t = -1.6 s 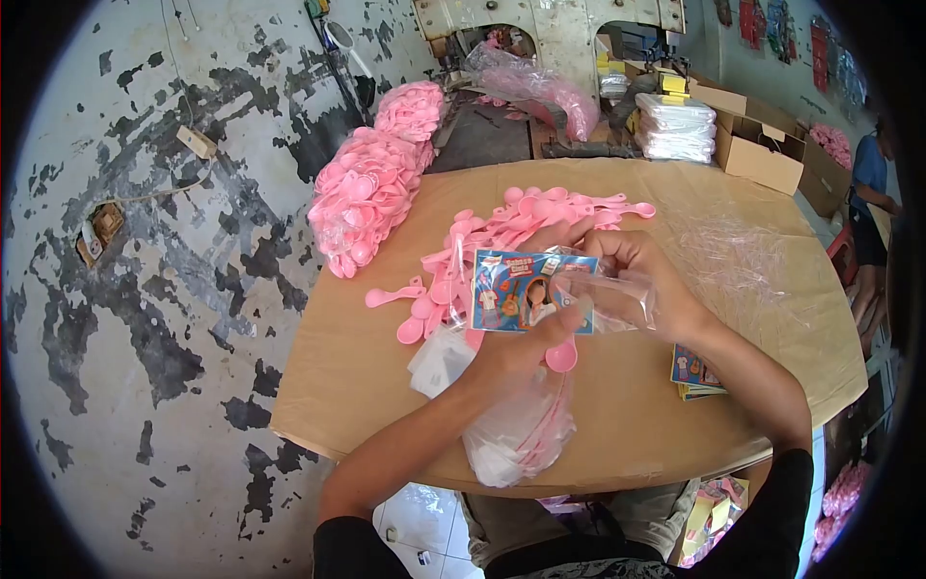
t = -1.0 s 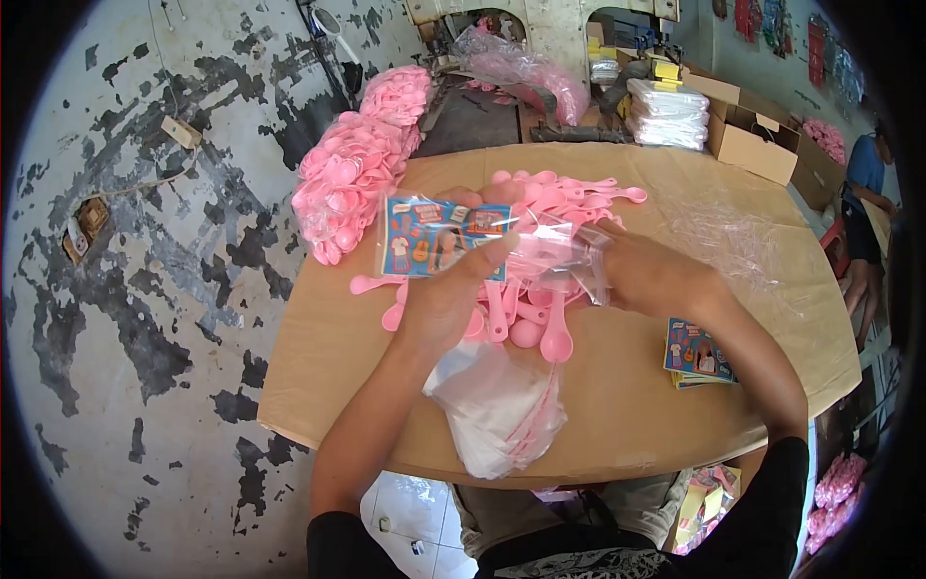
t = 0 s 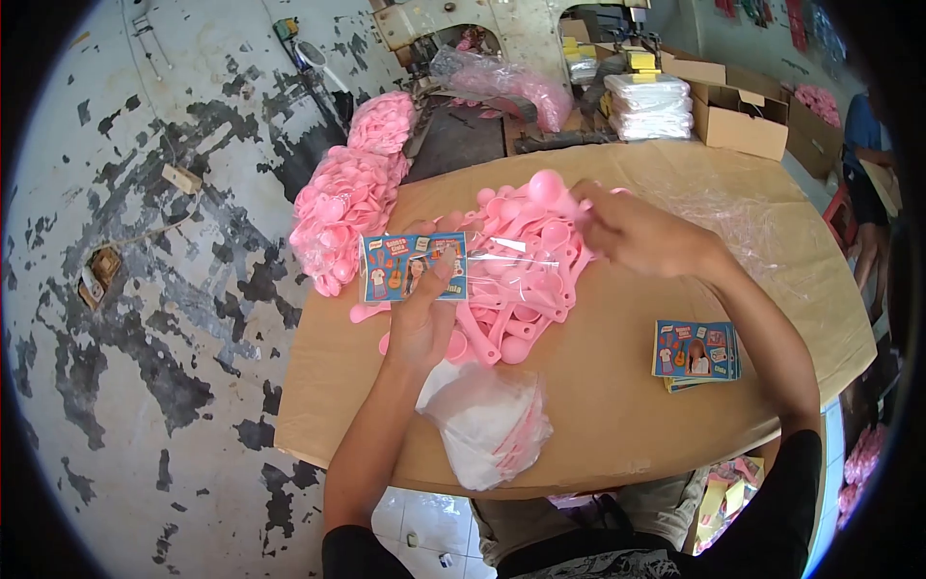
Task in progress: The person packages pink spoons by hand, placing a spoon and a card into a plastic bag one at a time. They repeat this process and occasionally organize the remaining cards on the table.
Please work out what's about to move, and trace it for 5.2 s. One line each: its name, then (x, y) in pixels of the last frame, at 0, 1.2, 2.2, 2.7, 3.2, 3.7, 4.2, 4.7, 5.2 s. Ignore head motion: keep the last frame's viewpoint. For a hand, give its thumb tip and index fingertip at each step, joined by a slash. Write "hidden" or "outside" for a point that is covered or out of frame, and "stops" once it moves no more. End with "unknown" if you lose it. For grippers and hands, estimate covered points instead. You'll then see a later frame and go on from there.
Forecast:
blue picture card with yellow back: (414, 268) (410, 275) (433, 284) (693, 306) (592, 320) (580, 367) (601, 372) (600, 370) (599, 393)
clear plastic bag: (460, 269) (457, 268) (481, 276) (689, 263) (592, 280) (584, 319) (592, 342) (591, 349) (594, 366)
pink plastic spoon: (567, 203) (528, 252) (534, 281) (672, 276) (604, 268) (604, 316) (613, 327) (604, 321) (606, 342)
left hand: (447, 264)/(428, 224) (440, 262)/(447, 217) (493, 286)/(477, 230) (474, 248)/(486, 222) (617, 335)/(604, 278) (599, 365)/(618, 306) (557, 287)/(578, 275) (542, 288)/(563, 274) (571, 327)/(581, 310)
right hand: (576, 245)/(570, 218) (544, 244)/(542, 241) (539, 302)/(535, 266) (656, 204)/(673, 212) (610, 184)/(616, 193) (593, 252)/(574, 218) (590, 286)/(567, 252) (577, 284)/(569, 270) (586, 265)/(589, 250)

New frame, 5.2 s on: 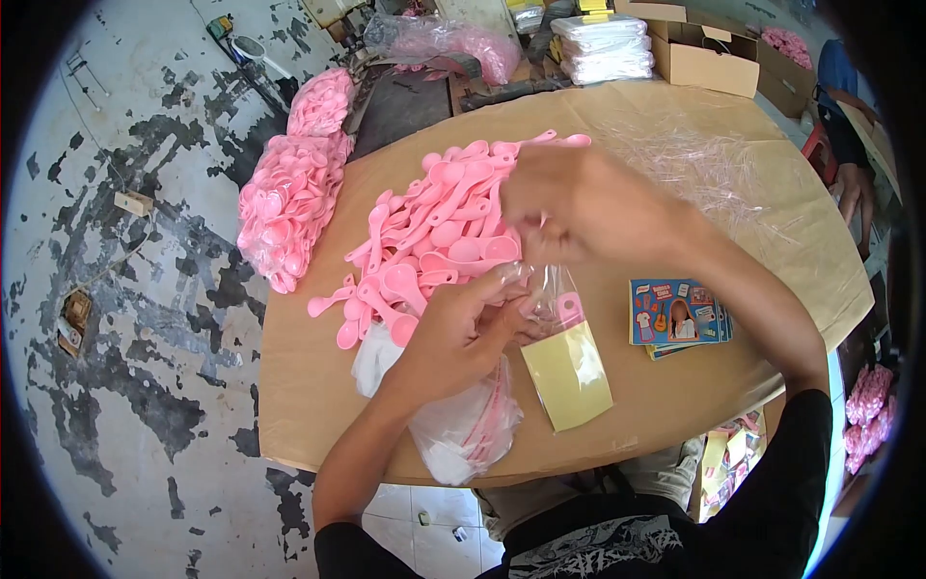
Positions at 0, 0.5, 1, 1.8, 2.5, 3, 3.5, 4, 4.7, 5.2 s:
blue picture card with yellow back: (567, 375) (531, 310) (511, 326) (480, 319) (511, 301) (507, 313) (503, 320) (507, 313) hidden hidden
clear plastic bag: (558, 345) (518, 285) (496, 292) (480, 295) (508, 284) (506, 299) (502, 308) (506, 297) hidden hidden
pink plastic spoon: (570, 316) (522, 261) (515, 267) (495, 268) (510, 244) (513, 258) (506, 265) (519, 255) hidden hidden
left hand: (526, 303)/(537, 280) (461, 246)/(482, 230) (469, 241)/(484, 215) (461, 236)/(488, 220) (474, 248)/(487, 224) (471, 267)/(493, 251) (451, 282)/(472, 280) (494, 304)/(458, 286) (396, 429)/(412, 416) (398, 428)/(420, 423)
right hand: (534, 230)/(534, 211) (664, 105)/(640, 83) (516, 240)/(511, 230) (511, 263)/(496, 255) (522, 228)/(503, 219) (554, 250)/(526, 259) (559, 252)/(531, 266) (542, 294)/(500, 244) (506, 416)/(499, 368) (496, 352)/(511, 343)

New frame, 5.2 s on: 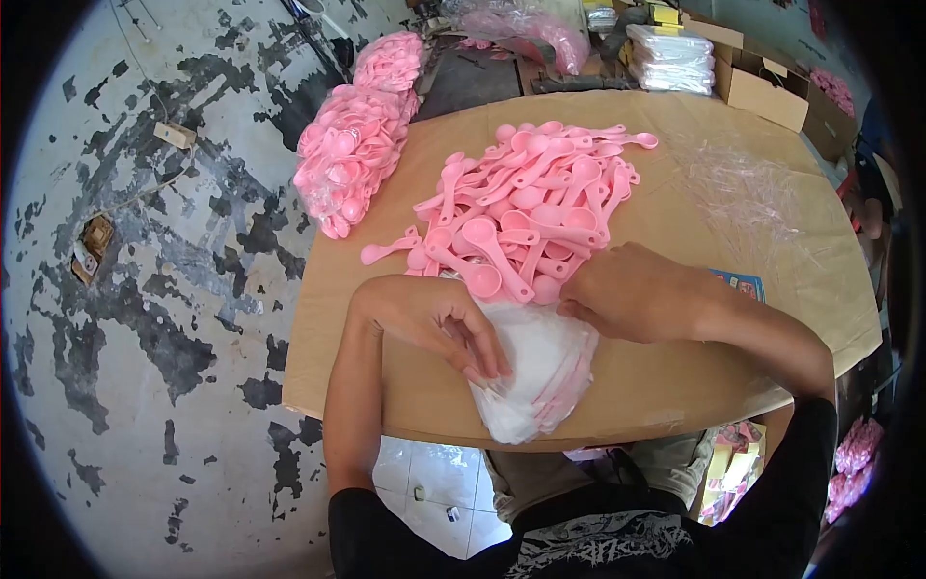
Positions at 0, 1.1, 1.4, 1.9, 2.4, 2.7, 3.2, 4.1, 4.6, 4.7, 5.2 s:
blue picture card with yellow back: (738, 287) (725, 287) (661, 215) (620, 257) (606, 229) (602, 223) (586, 223) (585, 202) (601, 220) (592, 209) (590, 208)
clear plastic bag: (538, 355) (535, 213) (535, 209) (549, 225) (556, 215) (551, 210) (556, 216) (574, 215) (582, 220) (579, 213) (583, 212)
left hand: (473, 377)/(495, 373) (553, 189)/(566, 190) (551, 187)/(566, 185) (593, 219)/(600, 219) (586, 202)/(591, 204) (583, 201)/(590, 207) (576, 208)/(589, 208) (605, 222)/(613, 230) (597, 215)/(608, 215) (583, 200)/(598, 201) (572, 195)/(595, 205)
right hand: (580, 309)/(590, 304) (715, 272)/(723, 259) (672, 199)/(667, 198) (635, 243)/(629, 230) (632, 251)/(623, 239) (628, 245)/(625, 242) (627, 266)/(616, 231) (634, 234)/(628, 236) (635, 231)/(631, 228) (636, 230)/(628, 225) (653, 234)/(624, 220)

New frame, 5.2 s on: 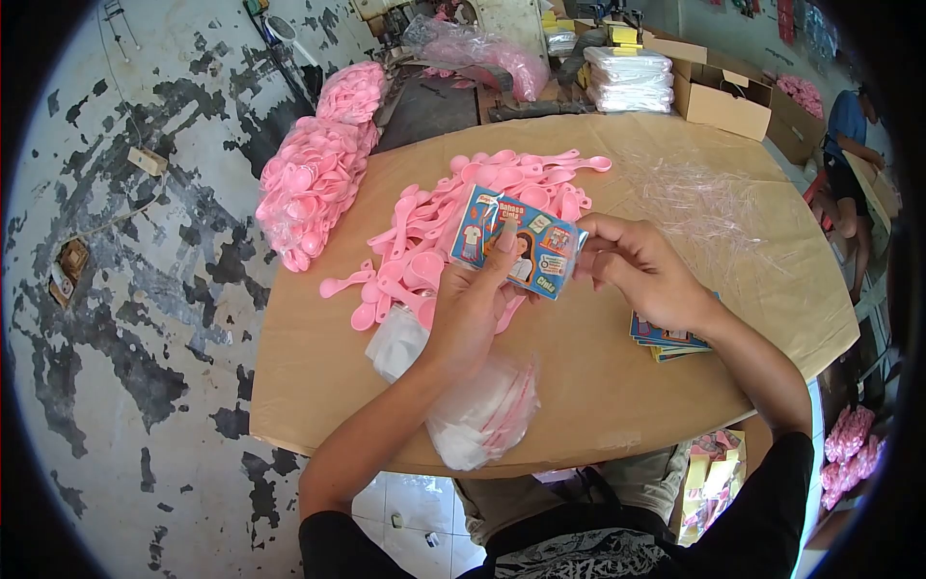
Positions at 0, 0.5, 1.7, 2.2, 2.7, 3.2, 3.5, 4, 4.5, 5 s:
blue picture card with yellow back: (517, 243) (516, 244) (364, 233) (359, 221) (348, 217) (409, 239) (463, 212) (607, 307) (582, 346) (581, 358)
clear plastic bag: (518, 245) (526, 247) (421, 223) (413, 218) (399, 204) (447, 225) (489, 189) (599, 282) (578, 311) (578, 331)
pink plastic spoon: hidden hidden hidden hidden (512, 176) (469, 217) (500, 188) (591, 286) (593, 298) (590, 305)
left hand: (504, 229)/(530, 237) (563, 271)/(568, 251) (417, 219)/(389, 189) (387, 202)/(369, 179) (356, 194)/(356, 171) (437, 214)/(417, 190) (445, 218)/(470, 197) (609, 334)/(604, 269) (557, 253)/(572, 238) (551, 265)/(565, 261)
right hand: (591, 261)/(560, 250) (571, 267)/(552, 253) (520, 181)/(521, 193) (551, 237)/(554, 229) (565, 150)/(568, 171) (519, 188)/(517, 196) (557, 143)/(558, 149) (601, 194)/(618, 198) (587, 237)/(575, 225) (567, 246)/(562, 230)

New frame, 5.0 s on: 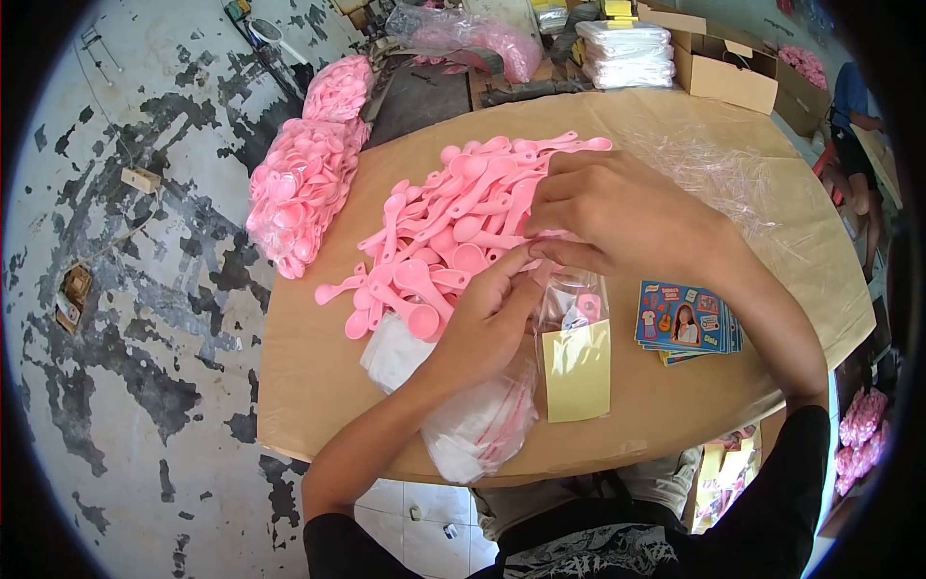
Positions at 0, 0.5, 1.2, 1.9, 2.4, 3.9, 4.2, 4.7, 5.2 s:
blue picture card with yellow back: (577, 372) (579, 372) (573, 320) (570, 334) (556, 312) (573, 364) (566, 356) (762, 444) hidden
clear plastic bag: (574, 342) (575, 328) (568, 289) (571, 302) (546, 284) (572, 349) (569, 340) (757, 440) hidden
pink plastic spoon: (587, 313) (591, 316) (574, 264) (579, 276) (546, 252) (586, 299) (581, 295) hidden hidden
left hand: (542, 269)/(560, 262) (549, 276)/(567, 259) (530, 255)/(550, 243) (537, 254)/(561, 247) (504, 236)/(530, 220) (520, 297)/(547, 307) (551, 323)/(520, 317) (451, 277)/(431, 274) (430, 429)/(452, 416)
right hand: (559, 248)/(553, 230) (563, 197)/(564, 178) (671, 154)/(648, 127) (688, 115)/(680, 86) (555, 254)/(555, 242) (630, 290)/(609, 309) (647, 254)/(624, 248) (753, 384)/(728, 365) (476, 384)/(503, 366)

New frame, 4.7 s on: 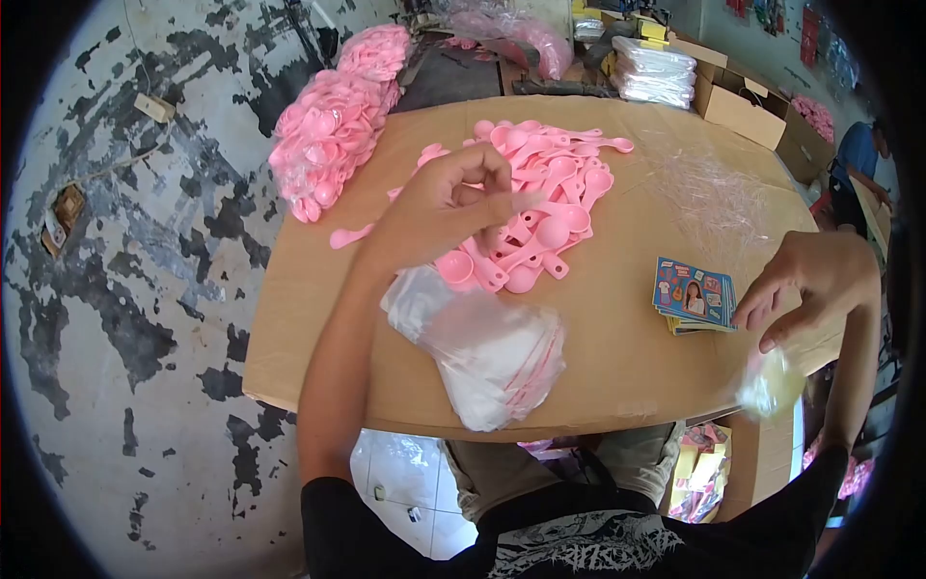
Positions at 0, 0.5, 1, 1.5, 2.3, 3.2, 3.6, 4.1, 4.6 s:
blue picture card with yellow back: (692, 292) (692, 292) (692, 292) (693, 278) (684, 252) (629, 209) (609, 210) (610, 240) (612, 229)
clear plastic bag: hidden (504, 349) (601, 252) (553, 201) (497, 205) (481, 187) (493, 200) (504, 209) (532, 208)
left hand: (524, 207)/(502, 203) (472, 363)/(489, 354) (552, 327)/(547, 327) (546, 184)/(562, 191) (544, 181)/(554, 180) (528, 169)/(527, 160) (547, 178)/(545, 167) (557, 195)/(549, 178) (582, 211)/(580, 207)
right hand: (762, 333)/(740, 318) (517, 323)/(536, 313) (617, 216)/(628, 244) (702, 273)/(709, 264) (692, 254)/(694, 255) (645, 214)/(633, 216) (625, 222)/(615, 223) (630, 249)/(630, 255) (628, 245)/(613, 242)

